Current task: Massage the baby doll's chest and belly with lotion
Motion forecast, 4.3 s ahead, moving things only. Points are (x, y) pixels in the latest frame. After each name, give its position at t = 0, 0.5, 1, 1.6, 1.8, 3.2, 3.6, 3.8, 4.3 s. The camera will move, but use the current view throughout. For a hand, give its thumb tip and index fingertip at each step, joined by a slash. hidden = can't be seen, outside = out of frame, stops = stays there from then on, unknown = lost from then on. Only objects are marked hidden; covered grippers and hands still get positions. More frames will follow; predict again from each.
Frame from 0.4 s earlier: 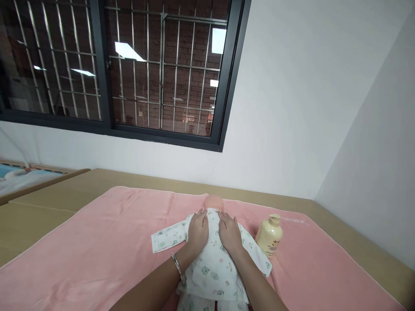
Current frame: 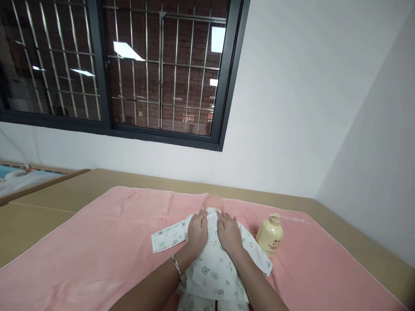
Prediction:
left hand: (203, 216)/(210, 212) (203, 216)/(208, 210) (204, 216)/(209, 211) (204, 217)/(208, 210) (203, 219)/(207, 211) (208, 221)/(209, 214) (210, 221)/(209, 215) stops
right hand: (221, 219)/(216, 211) (221, 219)/(217, 211) (223, 221)/(217, 212) (223, 221)/(217, 213) (222, 220)/(217, 212) (217, 222)/(219, 214) (218, 222)/(220, 217) (219, 221)/(220, 221) (219, 223)/(218, 217)

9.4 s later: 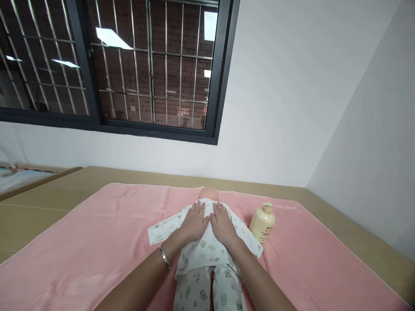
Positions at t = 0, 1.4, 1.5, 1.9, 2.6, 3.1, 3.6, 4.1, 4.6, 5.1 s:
left hand: (209, 214)/(203, 203) (207, 211)/(206, 206) (206, 211)/(206, 206) (206, 211)/(206, 208) (207, 211)/(205, 209) (208, 211)/(207, 204) (208, 211)/(206, 204) (207, 213)/(208, 209) (207, 212)/(210, 210) (207, 212)/(205, 208)
right hand: (212, 213)/(213, 203) (213, 210)/(213, 211) (213, 210)/(214, 212) (213, 210)/(213, 212) (213, 210)/(214, 212) (214, 211)/(215, 205) (215, 211)/(213, 208) stops

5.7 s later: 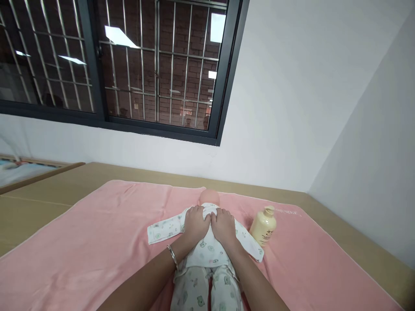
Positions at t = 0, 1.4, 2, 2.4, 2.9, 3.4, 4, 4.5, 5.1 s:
left hand: (207, 213)/(205, 211) (207, 213)/(207, 207) (207, 215)/(209, 215) (206, 213)/(207, 210) (206, 212)/(205, 211) (206, 213)/(204, 211) (206, 212)/(205, 207) (205, 213)/(205, 208) (197, 211)/(193, 197)
right hand: (214, 212)/(215, 212) (214, 214)/(214, 211) (214, 215)/(213, 214) (215, 212)/(213, 212) (212, 212)/(213, 211) (211, 213)/(213, 211) (212, 213)/(215, 208) (213, 214)/(215, 211) (209, 214)/(211, 204)

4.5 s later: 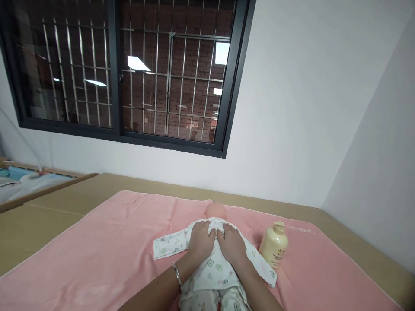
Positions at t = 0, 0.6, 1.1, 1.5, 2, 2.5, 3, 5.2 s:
baby doll in white patterned pajamas: (214, 258) (214, 258) (213, 261) (213, 262) (212, 264) (214, 271) stops
left hand: (212, 228)/(211, 222) (204, 225)/(200, 210) (202, 225)/(196, 210) (202, 225)/(196, 210) (198, 217)/(192, 206) (198, 202)/(194, 194) (245, 211)/(258, 214) (186, 241)/(207, 232)
right hand: (220, 229)/(221, 226) (215, 229)/(217, 219) (214, 230)/(215, 218) (212, 233)/(213, 219) (203, 273)/(204, 236) outside/(207, 286) (273, 227)/(271, 211) outside/(151, 305)

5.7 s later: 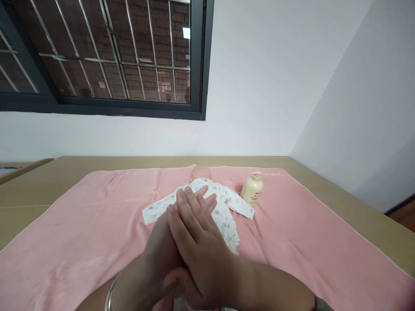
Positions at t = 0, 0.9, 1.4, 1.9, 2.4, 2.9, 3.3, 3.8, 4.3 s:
baby doll in white patterned pajamas: (214, 213) (205, 218) stops
right hand: (155, 280)/(166, 205) (200, 192)/(199, 183) (202, 191)/(206, 181) (201, 194)/(202, 183) (199, 198)/(201, 186) (198, 197)/(193, 187) (205, 190)/(211, 187) (208, 185)/(211, 185) (206, 192)/(207, 188)

